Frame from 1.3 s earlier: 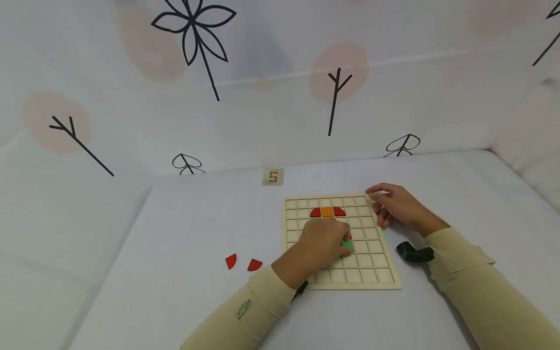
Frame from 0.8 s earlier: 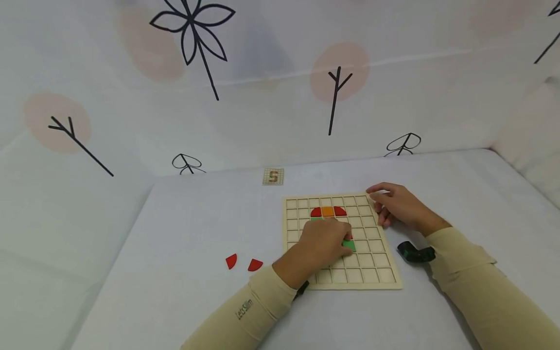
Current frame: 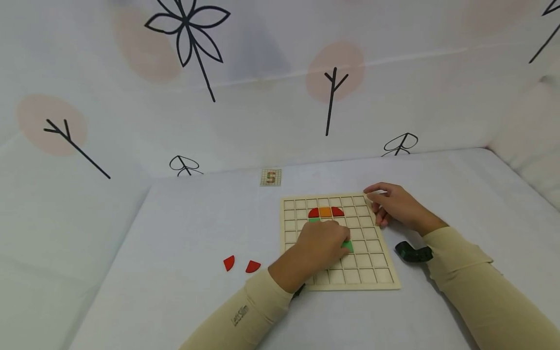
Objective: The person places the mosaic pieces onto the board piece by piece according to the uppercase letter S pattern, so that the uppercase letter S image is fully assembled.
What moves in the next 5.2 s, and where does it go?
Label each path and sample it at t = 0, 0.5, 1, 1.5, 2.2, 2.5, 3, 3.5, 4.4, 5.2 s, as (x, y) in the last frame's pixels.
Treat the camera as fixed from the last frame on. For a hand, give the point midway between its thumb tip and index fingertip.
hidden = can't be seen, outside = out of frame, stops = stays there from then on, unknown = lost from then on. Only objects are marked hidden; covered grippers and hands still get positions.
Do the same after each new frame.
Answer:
red quarter-circle tile: (253, 266) (253, 266) (253, 266) (253, 265) (253, 266) (254, 261) (278, 244) (315, 239) (353, 244) (348, 259)
left hand: (356, 249) (328, 237) (266, 252) (258, 269) (258, 270) (258, 265) (283, 249) (320, 243) (360, 248) (353, 264)

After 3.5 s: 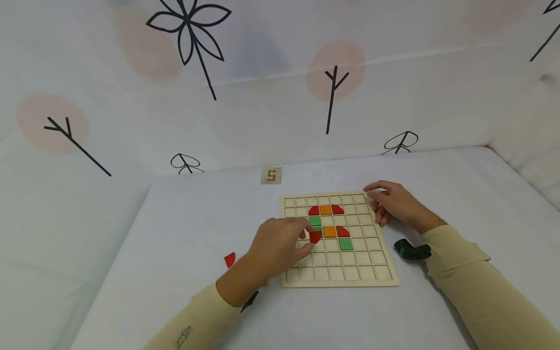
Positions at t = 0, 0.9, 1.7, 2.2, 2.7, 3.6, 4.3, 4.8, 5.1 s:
red quarter-circle tile: (315, 237) (353, 242) (348, 257) stops
left hand: (320, 241) (360, 245) (353, 261) (352, 261) (353, 261) (345, 248) (283, 261) (271, 283) (270, 283)

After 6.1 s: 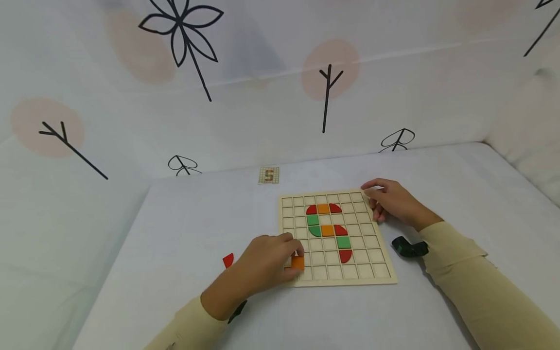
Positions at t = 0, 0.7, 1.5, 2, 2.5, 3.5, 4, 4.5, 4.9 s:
orange square tile: (297, 263) (331, 256) stops
left hand: (308, 266) (341, 259) (343, 259) (343, 258) (344, 259) (279, 225) (242, 249) (236, 261) (238, 265)

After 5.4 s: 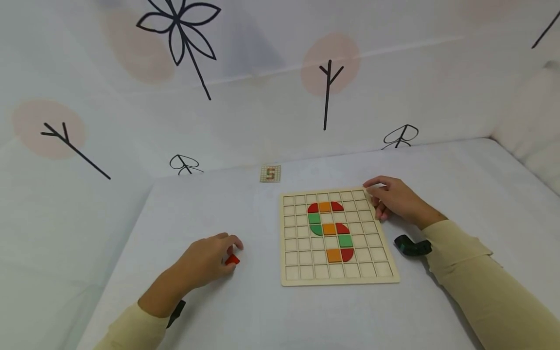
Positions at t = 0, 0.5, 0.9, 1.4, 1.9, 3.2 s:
red quarter-circle tile: (233, 260) (246, 247) (265, 248) (295, 251) (313, 252) (319, 257)
left hand: (243, 260) (259, 250) (281, 249) (310, 251) (326, 252) (332, 254)

